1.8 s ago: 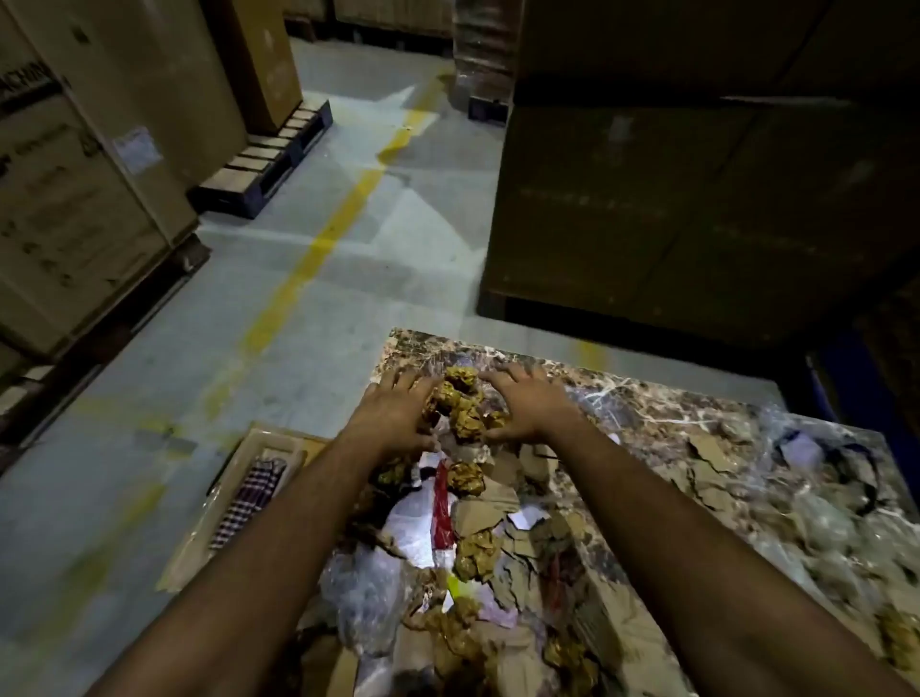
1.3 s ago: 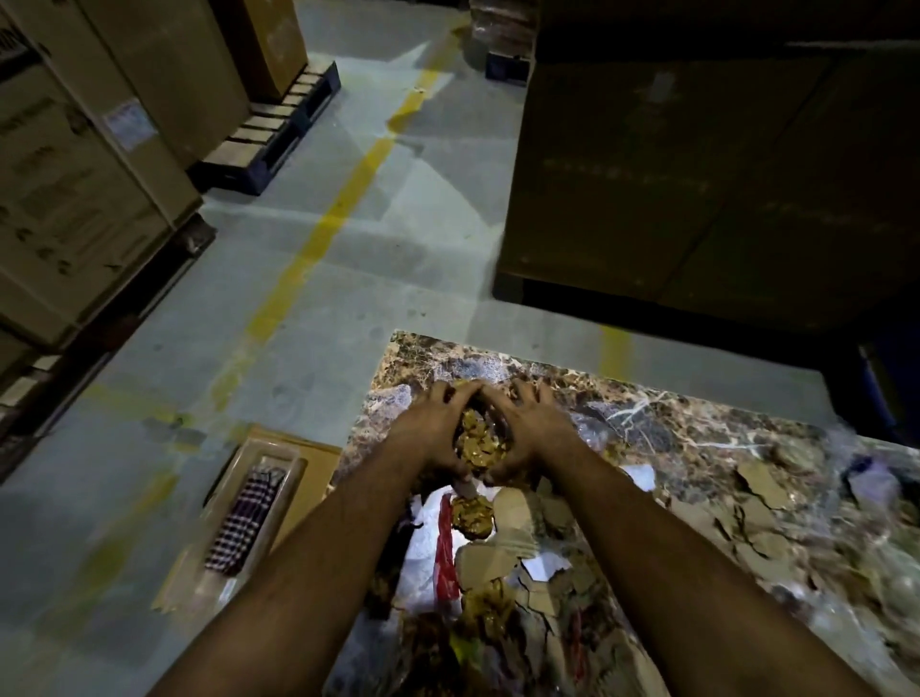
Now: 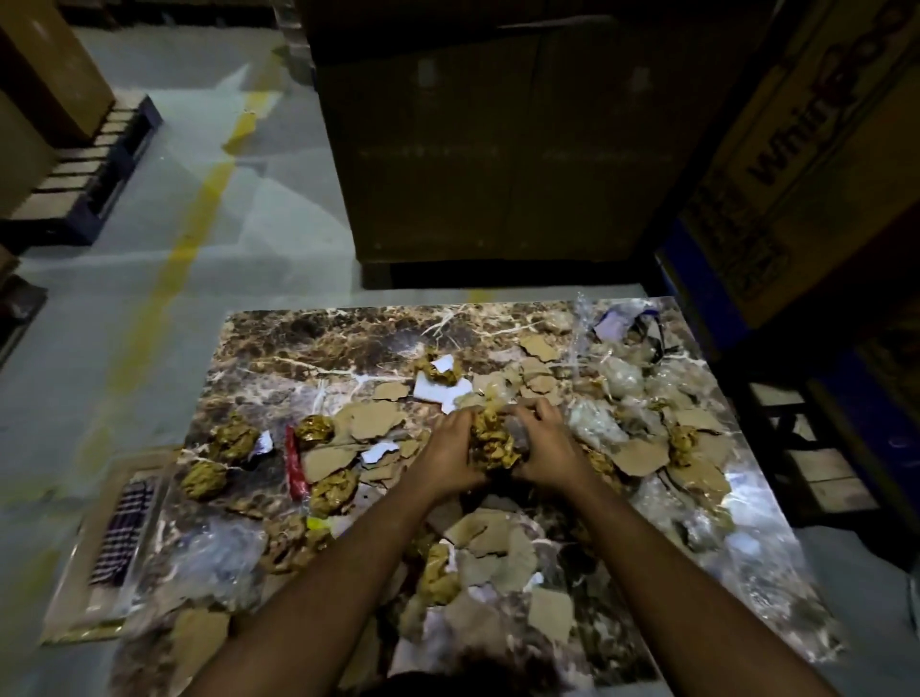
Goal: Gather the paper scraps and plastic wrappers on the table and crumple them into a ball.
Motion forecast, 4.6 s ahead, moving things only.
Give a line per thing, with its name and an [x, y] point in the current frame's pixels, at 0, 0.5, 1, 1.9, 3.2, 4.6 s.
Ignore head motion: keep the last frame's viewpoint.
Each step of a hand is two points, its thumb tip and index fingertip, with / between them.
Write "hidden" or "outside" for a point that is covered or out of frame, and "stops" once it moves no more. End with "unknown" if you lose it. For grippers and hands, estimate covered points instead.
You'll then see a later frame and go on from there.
bunch of crumpled brown tape: [494, 437] [456, 453] [597, 478] stops
red plastic strip: [293, 463] [293, 463] [293, 463] [293, 463] [472, 384] [485, 389]
clear plastic wrapper: [218, 556] [218, 556] [218, 556] [283, 550] [462, 437] [527, 437]
crumpled tape with yellow scrap: [332, 494] [332, 494] [332, 494] [351, 488] hidden hidden
left hand: [495, 476]/[479, 410] [467, 506]/[434, 409] [279, 583]/[240, 475] [280, 613]/[270, 554] [466, 427]/[474, 425] [397, 476]/[399, 425]
right hand: [501, 468]/[504, 409] [484, 475]/[476, 393] [290, 602]/[262, 502] [305, 585]/[286, 545] [477, 437]/[483, 444] [423, 434]/[418, 418]

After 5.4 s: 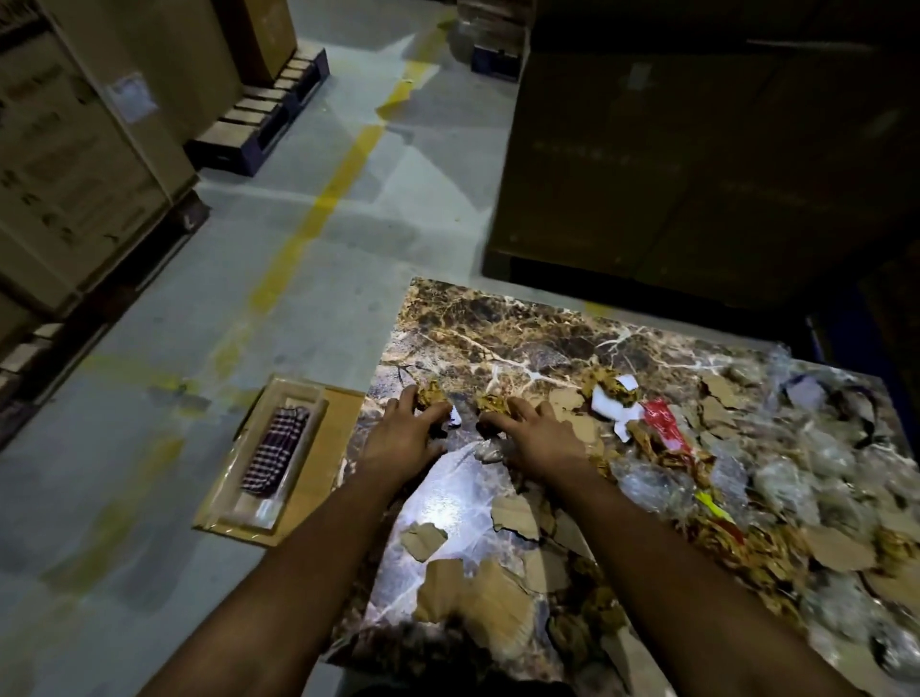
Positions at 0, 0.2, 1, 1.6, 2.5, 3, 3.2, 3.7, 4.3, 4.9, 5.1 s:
brown tape wads with white scrap: [430, 398] [437, 404] [540, 401] [648, 446] [661, 457] [660, 449] stops
small brown tape ball: [493, 407] [494, 413] [628, 396] [704, 464] [695, 478] hidden hidden hidden hidden hidden hidden
bunch of torn cardboard pieces: [477, 601] [477, 601] [477, 601] [477, 601] [477, 601] [477, 601] [477, 601] [486, 606] [500, 549] [533, 525] [540, 516]
left hand: [445, 446]/[447, 406] [447, 441]/[450, 418] [549, 419]/[557, 404] [650, 486]/[674, 455] [654, 448]/[652, 432] [561, 480]/[561, 452] [492, 523]/[486, 491] [480, 598]/[464, 539] [499, 552]/[477, 509] [536, 539]/[526, 466] [541, 529]/[530, 462]
right hand: [500, 442]/[482, 413] [498, 449]/[486, 420] [639, 428]/[638, 407] [733, 502]/[726, 493] [730, 483]/[720, 456] [635, 545]/[624, 505] [547, 616]/[527, 561] [493, 597]/[489, 538] [497, 578]/[510, 511] [534, 595]/[528, 538] [540, 574]/[538, 535]

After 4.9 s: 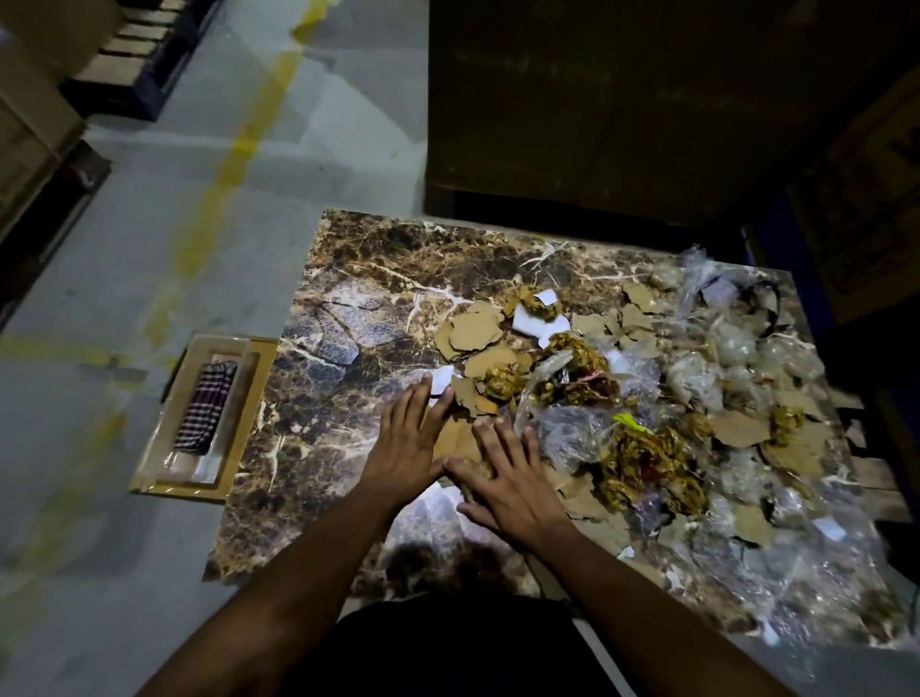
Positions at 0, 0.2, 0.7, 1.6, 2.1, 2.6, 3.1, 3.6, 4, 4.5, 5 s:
bunch of torn cardboard pieces: [456, 441] [462, 432] [462, 427] [492, 367] [610, 351] [636, 387] [628, 385] [620, 389] [620, 394] [613, 394] [609, 398]
left hand: [462, 455]/[444, 387] [465, 445]/[449, 382] [464, 441]/[447, 402] [481, 358]/[468, 334] [613, 339]/[591, 323] [643, 370]/[666, 345] [658, 384]/[649, 351] [643, 419]/[645, 383] [640, 420]/[643, 388] [628, 420]/[635, 382] [627, 418]/[627, 383]
right hand: [461, 505]/[454, 455] [467, 485]/[464, 451] [466, 464]/[477, 436] [554, 364]/[561, 363] [697, 342]/[690, 343] [616, 380]/[619, 364] [671, 377]/[661, 348] [753, 409]/[753, 383] [596, 579]/[624, 522] [608, 523]/[627, 484] [574, 533]/[631, 462]

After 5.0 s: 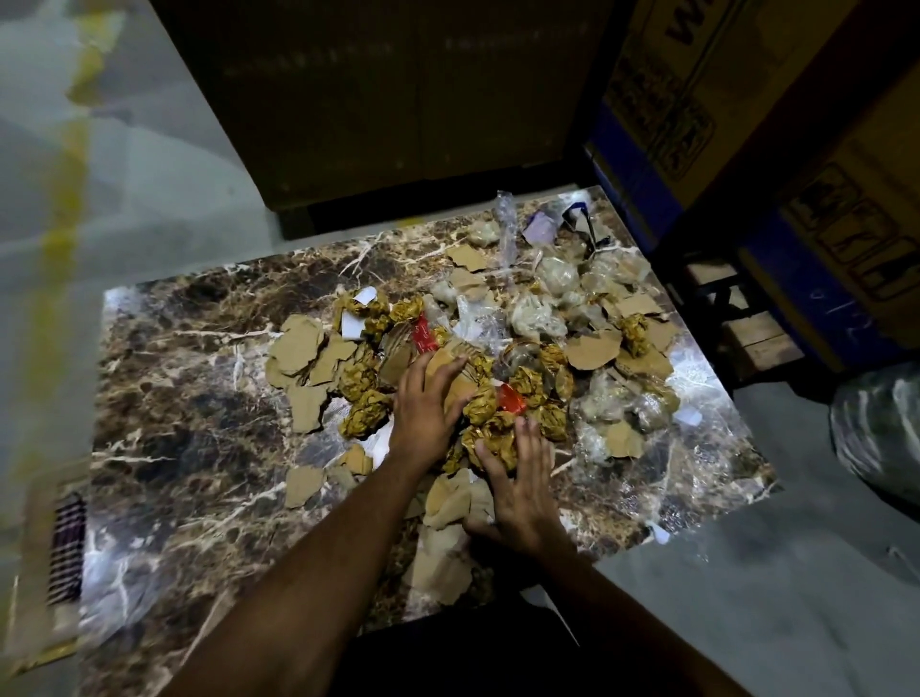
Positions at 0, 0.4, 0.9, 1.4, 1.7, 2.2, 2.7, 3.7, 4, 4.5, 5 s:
bunch of torn cardboard pieces: [453, 377] [434, 369] [411, 374] [386, 380] [386, 380] [386, 380] [386, 380] hidden hidden hidden hidden
cluster of flat cardboard scraps: [298, 348] [298, 348] [298, 348] [298, 348] [298, 348] [298, 348] [298, 348] [352, 343] [391, 350] [429, 337] [429, 337]
left hand: [468, 391]/[461, 357] [444, 387]/[454, 356] [422, 394]/[420, 351] [413, 528]/[309, 465] [462, 554]/[369, 465] [467, 532]/[363, 460] [431, 479]/[377, 437] [350, 365]/[348, 347] [392, 370]/[397, 349] [466, 407]/[440, 359] [466, 415]/[449, 375]
right hand: [460, 522]/[483, 433] [438, 471]/[442, 386] [424, 452]/[428, 363] [426, 454]/[426, 370] [427, 459]/[425, 371] [430, 458]/[426, 368] [431, 458]/[426, 368] [433, 457]/[425, 363] [430, 459]/[428, 364] [421, 444]/[462, 356] [450, 441]/[482, 330]

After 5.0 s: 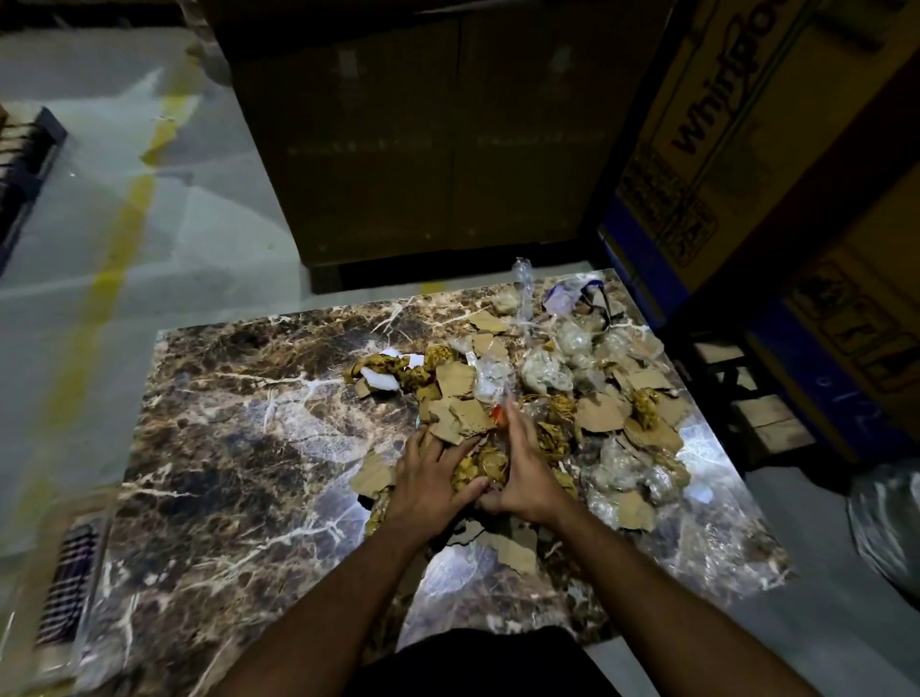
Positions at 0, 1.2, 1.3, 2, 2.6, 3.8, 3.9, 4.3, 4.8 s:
crumpled clear plastic with cardboard scrap: [621, 469] [621, 469] [624, 478] [555, 440] [466, 436] [486, 438] stops
left hand: [485, 474]/[470, 434] [487, 490]/[467, 448] [488, 490]/[466, 449] [489, 489]/[465, 449] [467, 502]/[461, 470] [388, 554]/[335, 462] [393, 604]/[332, 494] [406, 581]/[349, 482] [391, 525]/[345, 437]
right hand: [468, 499]/[505, 394] [634, 516]/[693, 483] [621, 524]/[679, 485] [545, 451]/[575, 424] [450, 445]/[457, 410] [432, 452]/[438, 416] stops

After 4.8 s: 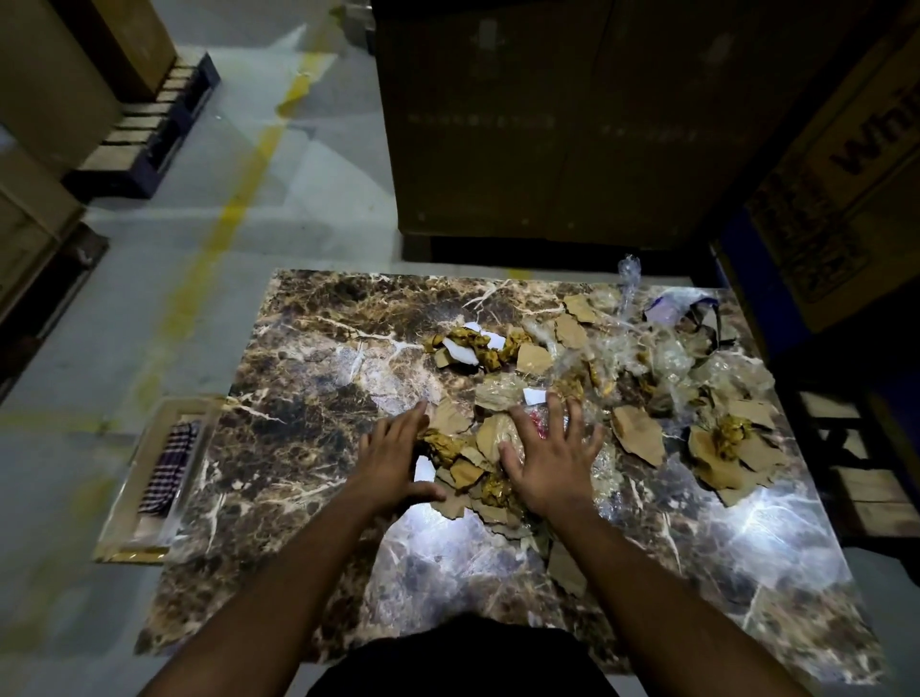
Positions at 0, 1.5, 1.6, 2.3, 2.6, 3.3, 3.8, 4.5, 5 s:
white paper with brown tape: [466, 346] [464, 411] stops
rounded cardboard piece: [638, 434] [638, 434] [638, 434] [638, 434] [638, 434] [616, 441] [635, 479] stops
crumpled clear plastic with cardboard scrap: [553, 438] [555, 440] [556, 442] [564, 447] [586, 453] [584, 453] [587, 452] stops
brown tape wad with cardboard: [730, 435] [730, 435] [730, 435] [730, 435] [711, 414] [616, 442] [638, 441] stops
purple and black wrapper: [670, 309] [670, 309] [670, 309] [670, 309] [670, 309] [670, 309] [670, 309] [680, 308] [653, 324]
left hand: [451, 495]/[422, 400] [456, 354]/[460, 366] [461, 357]/[443, 352] [561, 483]/[561, 416] [564, 483]/[560, 417] [560, 483]/[558, 416] [561, 485]/[560, 415] stops
right hand: [505, 437]/[517, 402] [508, 434]/[519, 401] [506, 436]/[521, 402] [603, 428]/[612, 382] [705, 421]/[726, 388] [610, 471]/[632, 413] [677, 413]/[683, 377] [648, 322]/[662, 293] [623, 347]/[638, 320]

